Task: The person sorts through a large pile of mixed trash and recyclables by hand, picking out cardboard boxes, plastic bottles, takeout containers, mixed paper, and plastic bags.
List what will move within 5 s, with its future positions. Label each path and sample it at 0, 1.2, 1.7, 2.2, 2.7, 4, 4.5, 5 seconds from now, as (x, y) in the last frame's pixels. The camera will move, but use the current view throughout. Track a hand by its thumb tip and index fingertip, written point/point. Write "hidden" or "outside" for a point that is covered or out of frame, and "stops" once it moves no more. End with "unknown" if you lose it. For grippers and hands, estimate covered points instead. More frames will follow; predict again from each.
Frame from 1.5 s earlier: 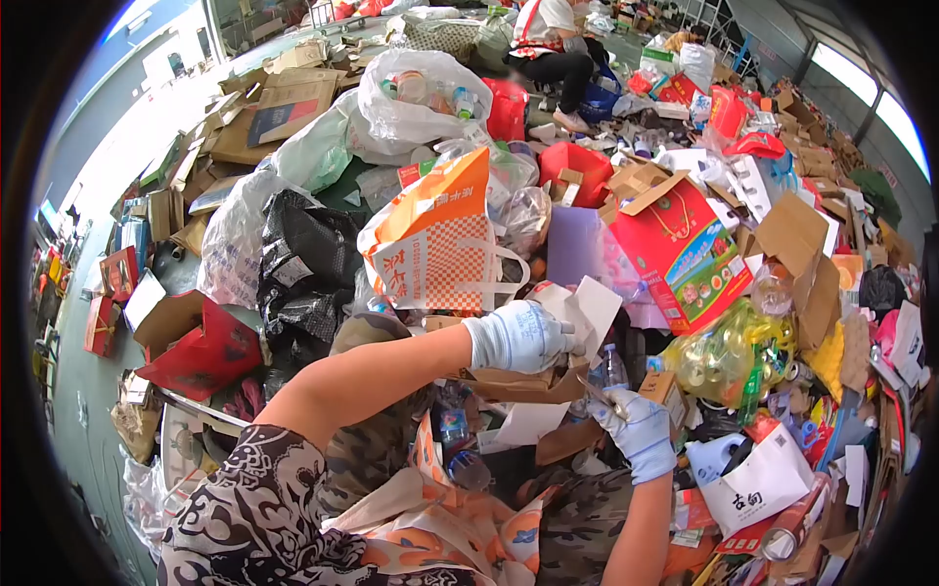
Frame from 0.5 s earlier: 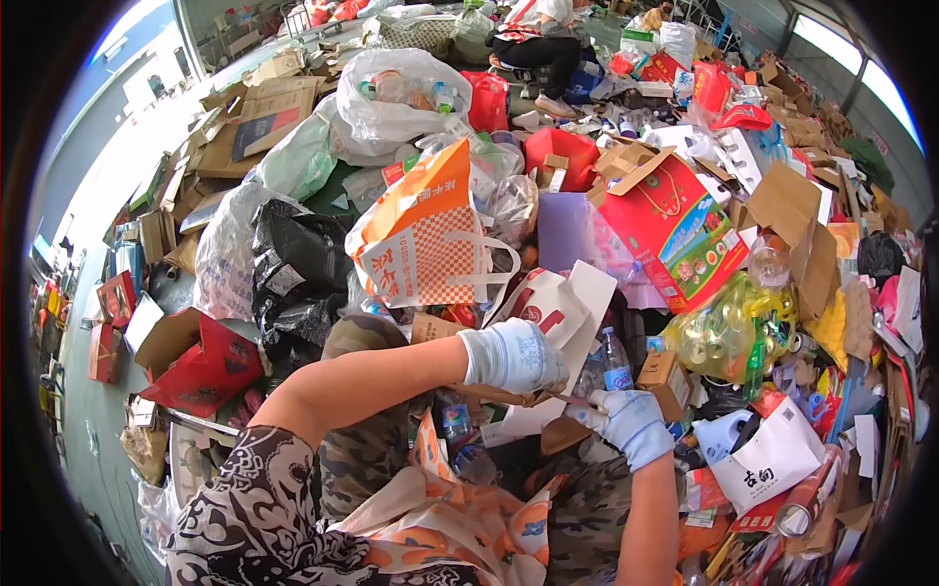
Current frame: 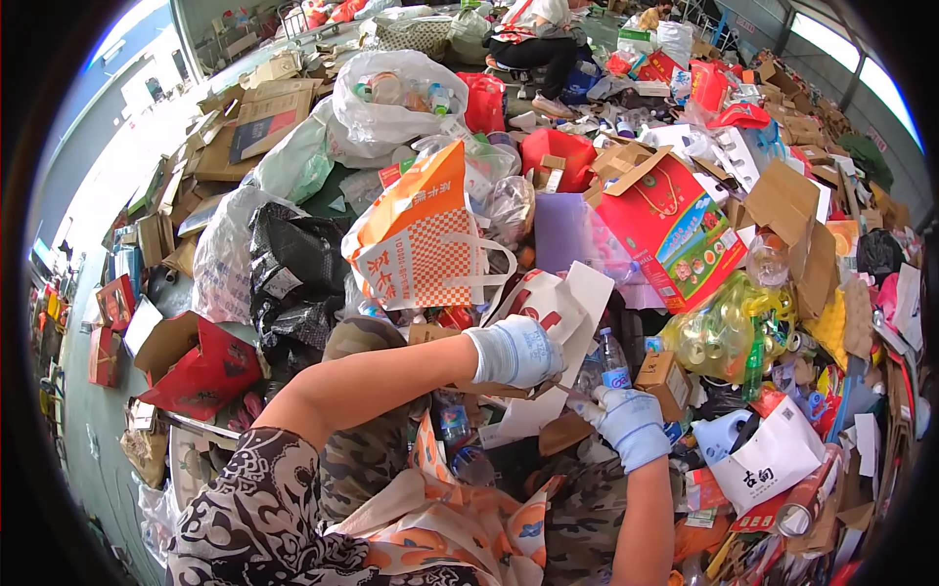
brown cardboard box: (477, 377) (518, 404) (546, 368) (567, 347) (558, 367) (606, 286) (599, 309) (369, 143)
small knife: (578, 396) (606, 358) (598, 343) (589, 326) (562, 358) (656, 398) (646, 393) (637, 389)
left hand: (540, 374)/(544, 366) (588, 355)/(588, 345) (599, 306)/(592, 297) (569, 312)/(560, 302) (560, 319)/(570, 303) (555, 247)/(565, 241) (545, 324)/(550, 313) (313, 164)/(328, 168)
right hand: (574, 408)/(599, 406) (580, 372)/(603, 346) (619, 317)/(624, 318) (580, 328)/(589, 326) (558, 359)/(559, 349) (675, 337)/(670, 326) (643, 360)/(651, 343) (631, 400)/(634, 394)

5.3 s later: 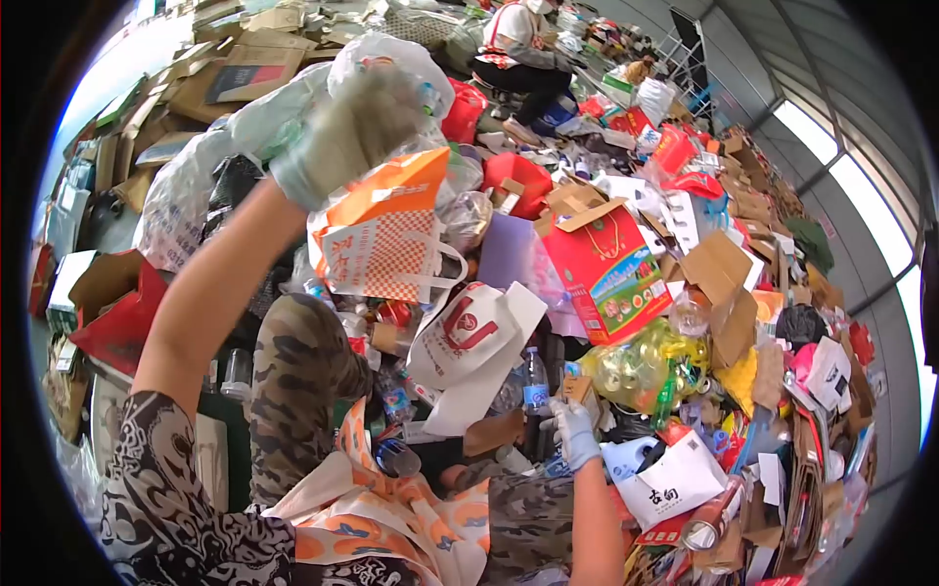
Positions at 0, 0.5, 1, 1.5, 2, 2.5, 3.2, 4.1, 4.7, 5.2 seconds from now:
small knife: (562, 398) (638, 365) (647, 357) (659, 346) (694, 319) hidden hidden hidden (765, 248) hidden
yellow plastic bag: (643, 366) (643, 350) (647, 352) (631, 341) (581, 351) (536, 313) (599, 355) (584, 305) (664, 234) (610, 297)
bunch of drink cans: hidden hidden hidden hidden (522, 385) (457, 283) (552, 373) (489, 402) stops
left hand: (370, 81)/(402, 83) (531, 314)/(532, 330) (536, 328)/(535, 342) (538, 299)/(536, 308) (549, 309)/(552, 311) (605, 281)/(614, 274) (570, 312)/(563, 303) (551, 184)/(557, 176) unknown
right hand: (552, 402)/(551, 402) (630, 371)/(643, 370) (594, 379)/(607, 376) (674, 308)/(674, 313) (706, 268)/(704, 273) (607, 309)/(630, 277) (683, 311)/(691, 286) (707, 254)/(709, 245) (772, 190)/(764, 183) (732, 203)/(733, 198)

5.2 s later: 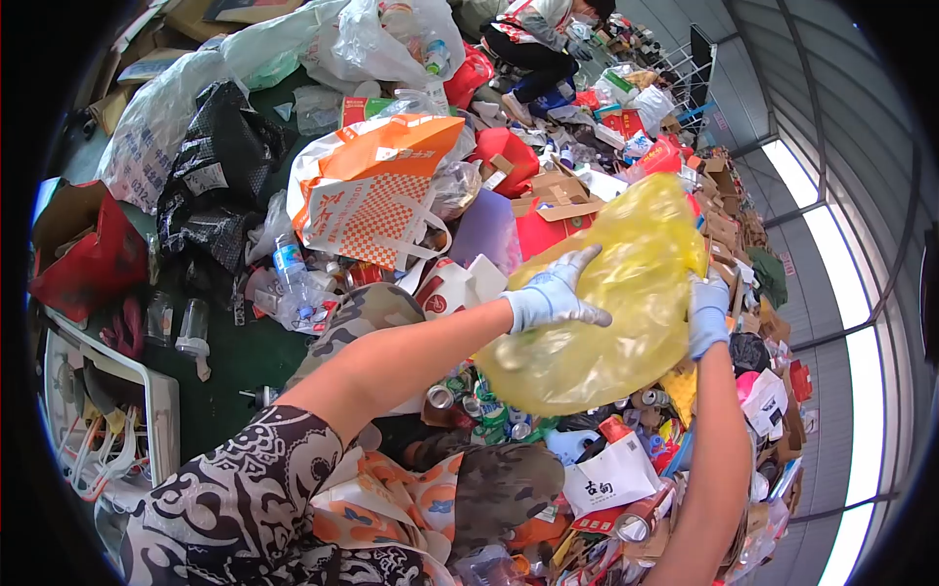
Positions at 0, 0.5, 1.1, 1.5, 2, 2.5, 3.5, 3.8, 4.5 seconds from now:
small knife: hidden hidden (452, 384) (417, 334) hidden hidden (577, 414) hidden hidden
yellow plastic bag: (602, 308) (571, 243) (527, 235) (546, 223) (569, 282) (511, 275) (178, 247) (185, 251) (163, 280)
left hand: (610, 320)/(596, 242) (569, 220)/(585, 223) (503, 181)/(537, 190) (502, 177)/(540, 184) (517, 306)/(514, 301) (513, 311)/(523, 262) (137, 251)/(135, 245) (136, 248)/(134, 245) (459, 277)/(454, 273)
right hand: (735, 257)/(735, 251) (632, 196)/(639, 177) (488, 340)/(475, 341) (450, 310)/(434, 306) (551, 341)/(556, 321) (481, 306)/(488, 287) (568, 414)/(570, 404) (564, 493)/(564, 491) (647, 482)/(653, 489)

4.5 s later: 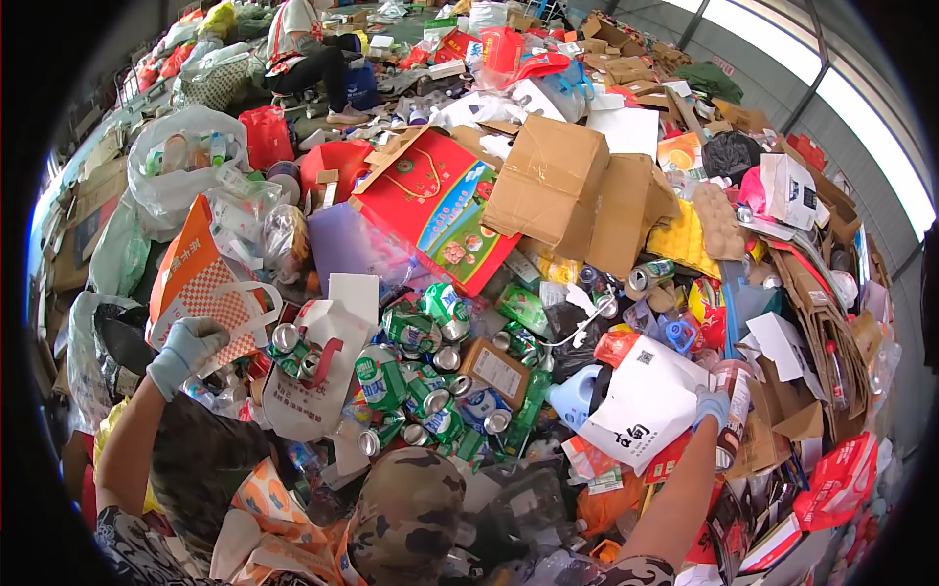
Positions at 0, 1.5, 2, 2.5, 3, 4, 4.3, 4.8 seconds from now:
small knife: hidden (471, 425) (472, 393) (468, 345) (466, 354) hidden hidden hidden
white paper bag with black handles: (646, 401) (471, 371) (437, 401) (416, 395) (411, 401) (429, 400) (453, 399) (465, 394)
red plastic bag with contents: (616, 349) (386, 343) (343, 375) (333, 363) (333, 365) (318, 383) (317, 366) (332, 339)
light blue detergent jug: (577, 396) (374, 423) (359, 452) (343, 446) (340, 451) (349, 450) (357, 441) (377, 450)
left hand: (220, 337)/(220, 335) (267, 346)/(279, 343) (264, 399)/(266, 350) (320, 393)/(317, 330) (327, 405)/(318, 352) (304, 420)/(301, 363) (254, 385)/(257, 335) (338, 419)/(337, 422)
right hand: (701, 387)/(716, 388) (422, 384)/(441, 323) (444, 380)/(458, 360) (447, 362)/(469, 354) (443, 374)/(473, 361) (471, 370)/(493, 361) (499, 367)/(516, 360) (507, 360)/(515, 361)

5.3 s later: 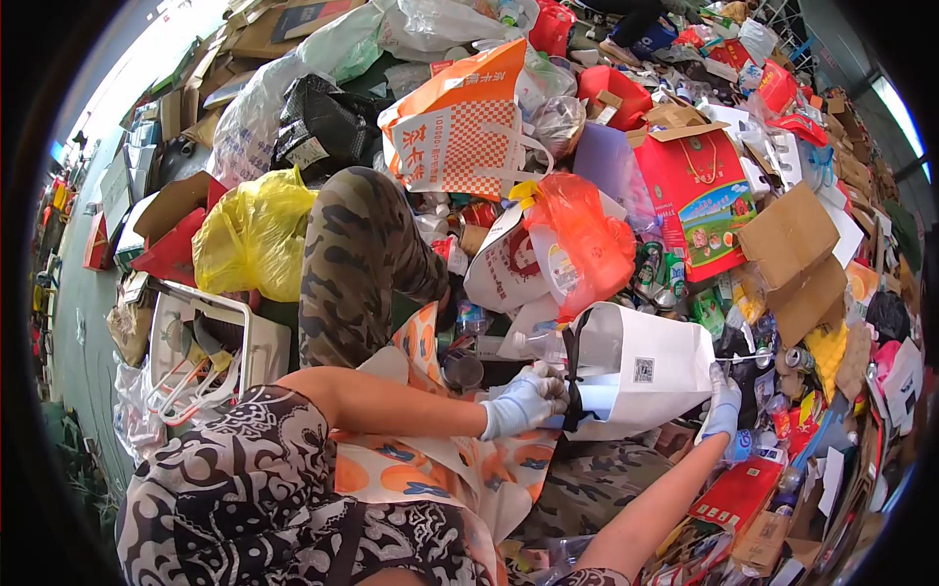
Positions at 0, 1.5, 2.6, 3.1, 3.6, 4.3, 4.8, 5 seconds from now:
white paper bag with black handles: (643, 372) (665, 315) (619, 321) (627, 407) (676, 487) (662, 486) (731, 303) (685, 307)
light blue detergent jug: (587, 398) (548, 348) (517, 295) (590, 294) (635, 338) (554, 359) stops
left hand: (558, 405)/(560, 400) (524, 286)/(527, 284) (559, 289)/(575, 299) (581, 358)/(595, 330) (574, 391)/(602, 357) (593, 324)/(593, 293) (696, 209)/(672, 204) (639, 171)/(646, 183)
right hand: (714, 367)/(712, 376) (750, 281)/(769, 294) (648, 396)/(662, 410) (538, 546)/(550, 558) outside (732, 550)/(719, 553) (667, 413)/(683, 432) (609, 391)/(626, 417)

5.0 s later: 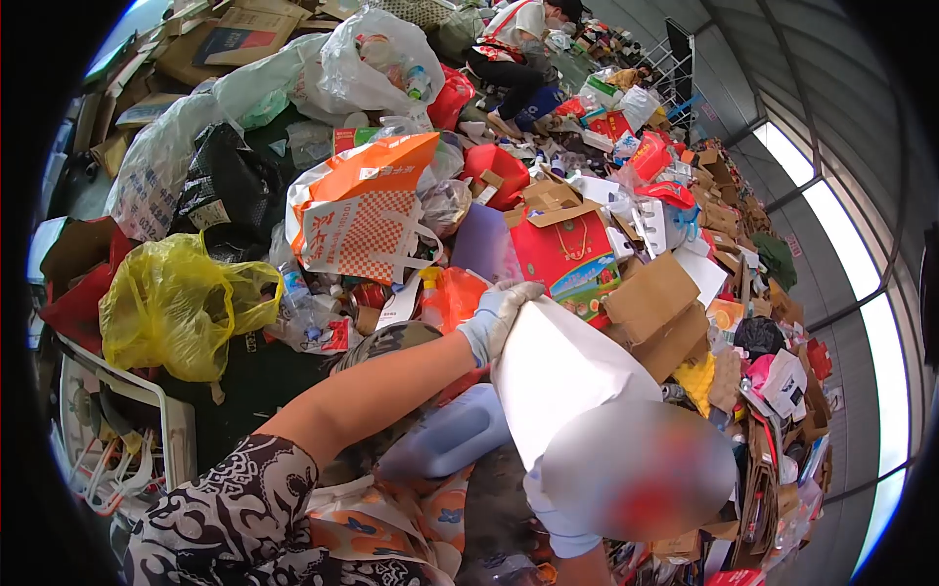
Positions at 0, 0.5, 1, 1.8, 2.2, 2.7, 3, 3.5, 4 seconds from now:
white paper bag with black handles: (569, 381) (451, 235) (444, 144) (437, 230) (429, 221) stops
clear plastic bag with yellow packaging: hidden outside outside (439, 581) (596, 506) (634, 271) (564, 225) (540, 235) (558, 244)
left hand: (536, 286)/(539, 292) (487, 187)/(480, 181) (492, 182)/(486, 162) (506, 245)/(522, 226) (562, 344)/(570, 329) (569, 296)/(570, 295) (510, 223)/(524, 233) (499, 223)/(511, 231) (523, 251)/(530, 257)
right hand: (541, 456)/(558, 470) (538, 523)/(539, 523) (482, 554)/(479, 553) outside (569, 529)/(576, 527) (549, 348)/(581, 329) (589, 319)/(610, 309) (576, 322)/(573, 310) (545, 319)/(534, 333)

